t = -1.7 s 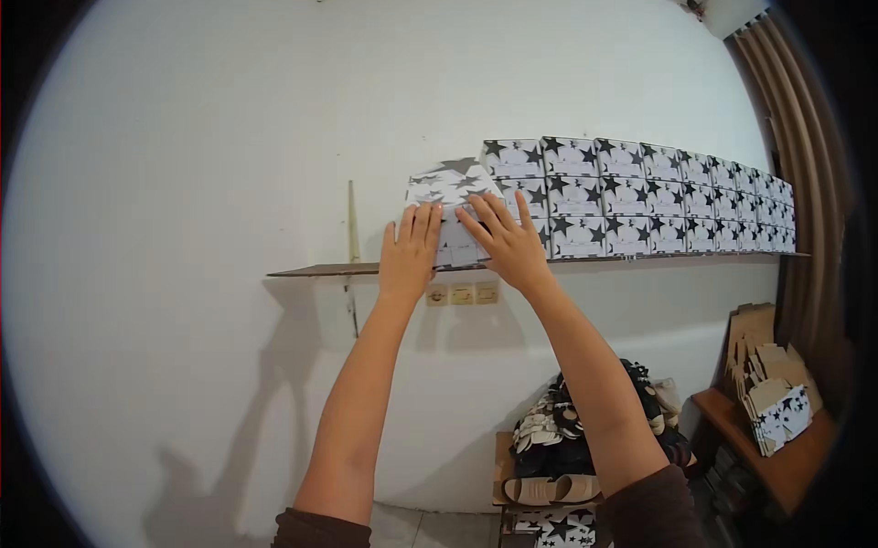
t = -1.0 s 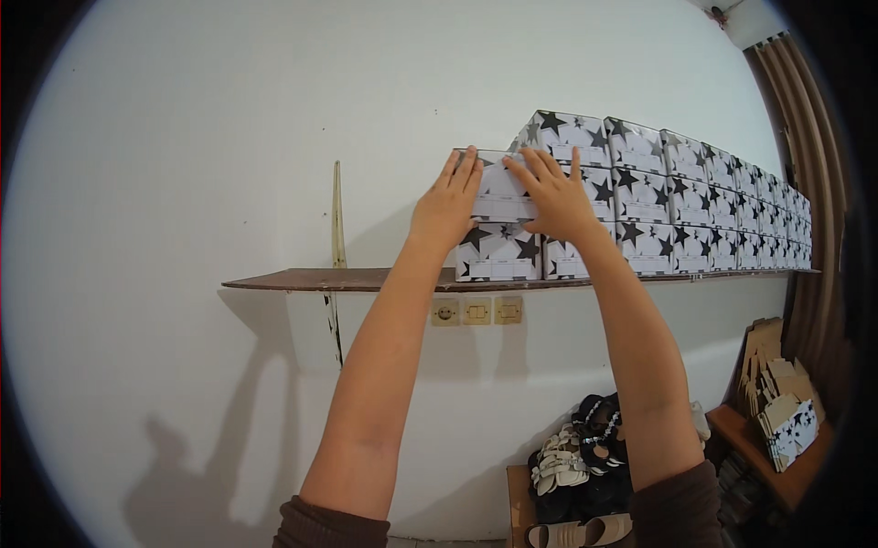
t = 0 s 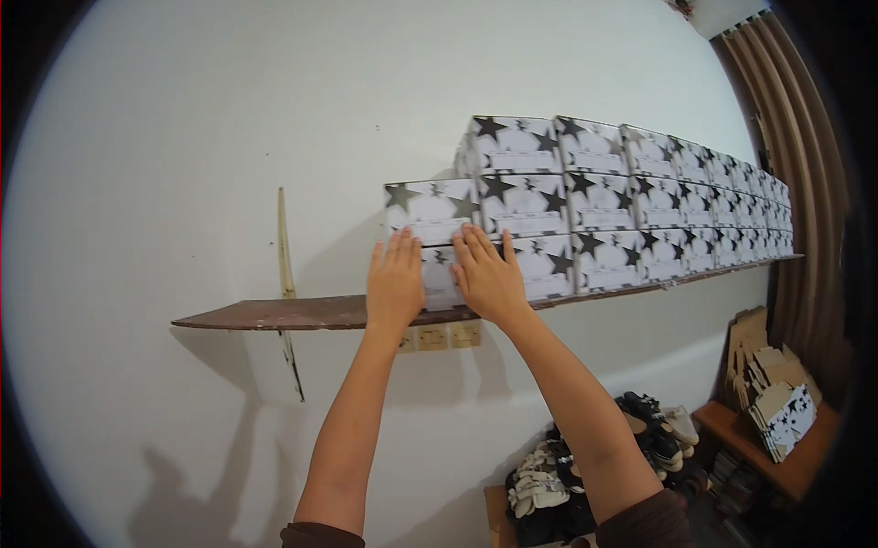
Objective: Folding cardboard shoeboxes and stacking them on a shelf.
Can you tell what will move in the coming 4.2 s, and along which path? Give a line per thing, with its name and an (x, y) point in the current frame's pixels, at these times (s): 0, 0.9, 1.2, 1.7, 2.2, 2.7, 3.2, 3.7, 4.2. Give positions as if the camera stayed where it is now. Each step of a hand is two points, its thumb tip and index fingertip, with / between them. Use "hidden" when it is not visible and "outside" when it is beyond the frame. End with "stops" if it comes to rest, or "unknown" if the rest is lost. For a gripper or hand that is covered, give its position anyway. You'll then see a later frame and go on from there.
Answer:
foldable star-patterned cardboard shoebox: (785, 418) (785, 418) (785, 418) (785, 418) (785, 418) (790, 416) (814, 405) hidden hidden
left hand: (417, 275)/(418, 241) (745, 483)/(747, 473) (768, 486)/(772, 477) (781, 474)/(781, 473) (776, 459)/(782, 448) (781, 460)/(786, 445) (807, 445)/(812, 427) unknown
right hand: (456, 267)/(460, 234) (763, 474)/(763, 471) (778, 481)/(779, 477) (787, 470)/(787, 469) (781, 458)/(786, 447) (781, 455)/(782, 457) unknown

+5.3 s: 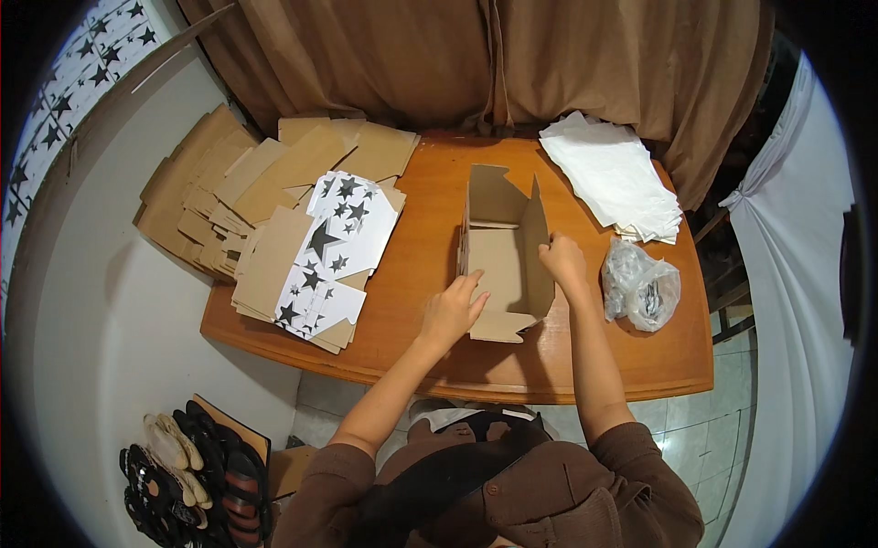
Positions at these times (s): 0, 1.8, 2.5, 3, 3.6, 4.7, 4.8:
foldable star-patterned cardboard shoebox: (501, 258) (485, 261) (489, 258) (488, 259) (484, 261) stops
left hand: (486, 302)/(479, 282) (493, 313)/(479, 267) (472, 306)/(469, 294) (485, 298)/(485, 280) (491, 278)/(482, 278) (482, 227)/(497, 221) (473, 233)/(489, 228)
right hand: (546, 245)/(553, 243) (501, 279)/(513, 257) (502, 278)/(516, 255) (510, 264)/(516, 251) (495, 263)/(515, 242) stops

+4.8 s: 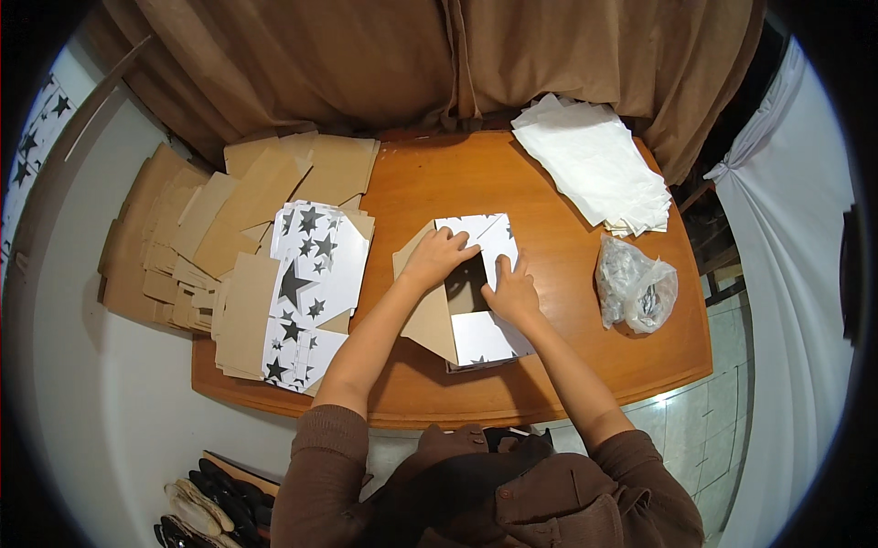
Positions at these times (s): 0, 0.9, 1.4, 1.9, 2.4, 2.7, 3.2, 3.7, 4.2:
foldable star-patterned cardboard shoebox: (473, 290) (463, 294) (496, 296) (510, 306) (507, 329) (501, 333) (498, 336) (500, 333) (498, 329)
left hand: (457, 255)/(474, 248) (453, 251)/(441, 221) (469, 275)/(449, 250) (473, 283)/(447, 266) (457, 318)/(438, 300) (455, 328)/(434, 308) (423, 371)/(428, 348) (432, 354)/(429, 345) (464, 347)/(467, 320)
right hand: (487, 289)/(504, 260) (483, 292)/(492, 267) (505, 289)/(503, 260) (550, 316)/(552, 312) (560, 327)/(560, 316) (553, 345)/(561, 308) (561, 336)/(555, 320) (570, 362)/(563, 341) (532, 349)/(530, 328)

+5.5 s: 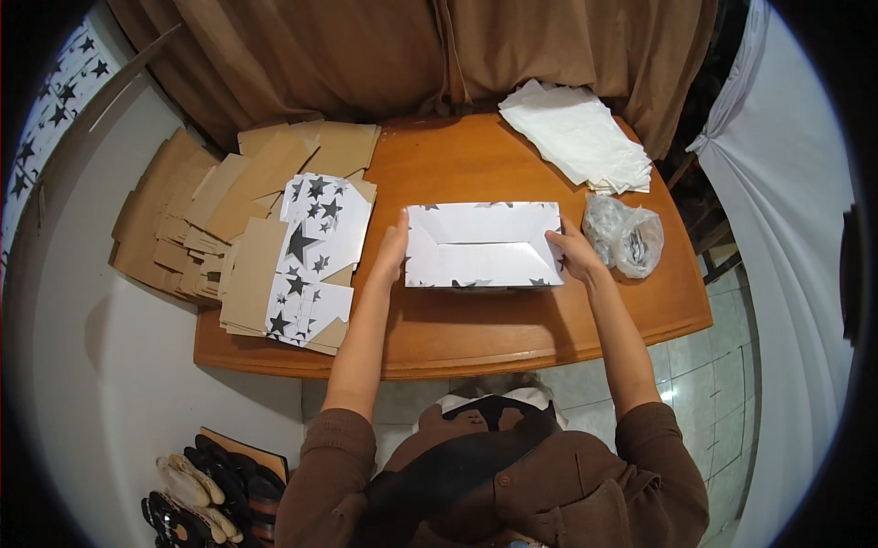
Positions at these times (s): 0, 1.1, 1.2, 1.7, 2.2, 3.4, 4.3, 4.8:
foldable star-patterned cardboard shoebox: (483, 247) (481, 239) (483, 238) (517, 208) (491, 233) (467, 257) stops
left hand: (406, 209)/(416, 231) (484, 280)/(448, 252) (514, 283)/(483, 245) (528, 258)/(515, 221) (441, 262)/(433, 253) (389, 292)/(395, 284) (417, 308)/(409, 316) (412, 304)/(405, 316)
right hand: (549, 227)/(547, 217) (557, 217)/(561, 203) (549, 212)/(546, 200) (553, 235)/(546, 223) (556, 203)/(544, 196) (505, 287)/(478, 278) (400, 265)/(394, 267) (407, 261)/(408, 261)

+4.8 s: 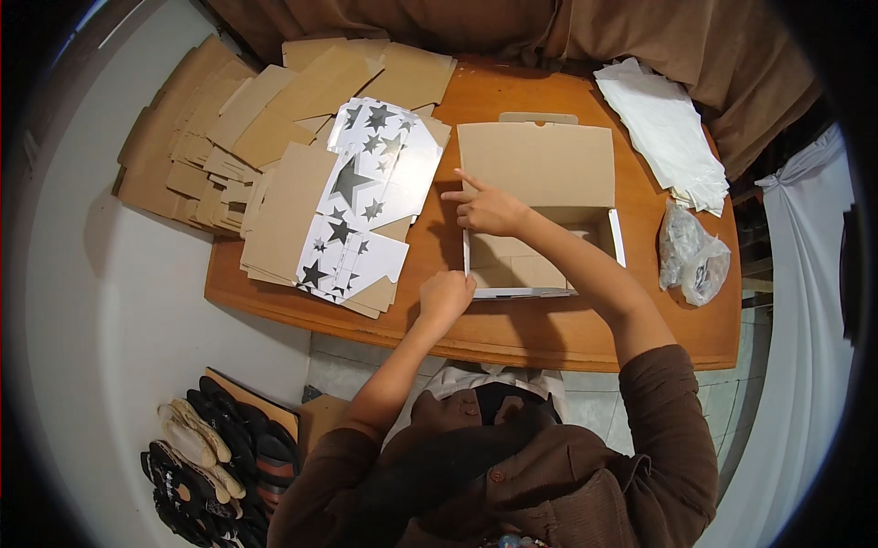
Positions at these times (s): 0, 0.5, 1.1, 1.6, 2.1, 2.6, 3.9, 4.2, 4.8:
left hand: (472, 277)/(459, 287) (472, 274)/(460, 291) (474, 273)/(460, 292) (556, 314)/(561, 296) (593, 298)/(592, 292) (591, 295)/(595, 288) (574, 222)/(574, 203) (640, 203)/(642, 189) (656, 148)/(655, 130)
right hand: (474, 227)/(474, 226) (495, 312)/(484, 294) (489, 303)/(479, 292) (611, 301)/(609, 287) (613, 298)/(609, 289) (627, 277)/(616, 270) (608, 219)/(603, 211) (646, 193)/(646, 182) (703, 147)/(698, 137)

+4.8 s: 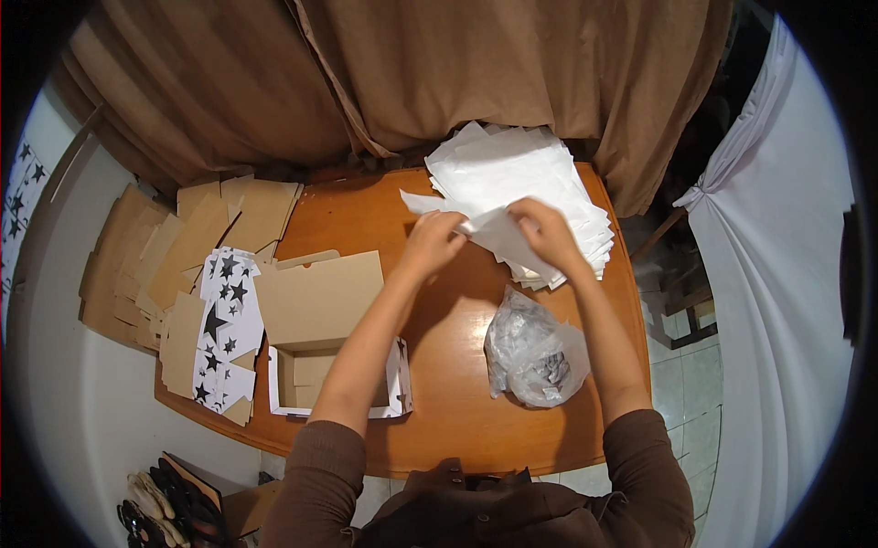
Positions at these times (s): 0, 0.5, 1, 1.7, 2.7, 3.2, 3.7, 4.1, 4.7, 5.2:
white tissue paper sheet: (497, 216) (466, 220) (345, 320) (347, 362) (372, 368) (363, 370) (336, 378) stops
small silica gel packet: hidden hidden hidden hidden hidden hidden hidden hidden (510, 360) (409, 378)
left hand: (464, 241)/(463, 219) (344, 214)/(337, 205) (247, 297)/(249, 296) (349, 395)/(343, 350) (346, 394)/(345, 350) (336, 374)/(332, 360) (500, 373)/(507, 358) (524, 371)/(529, 354) (505, 367)/(496, 358) (405, 385)/(402, 382)
right hand: (523, 221)/(512, 210) (570, 171)/(564, 167) (421, 266)/(425, 268) (351, 390)/(336, 355) (407, 385)/(396, 353) (414, 375)/(411, 373) (504, 376)/(498, 367) (526, 365)/(529, 349) (514, 359)/(513, 345) (415, 384)/(413, 372)

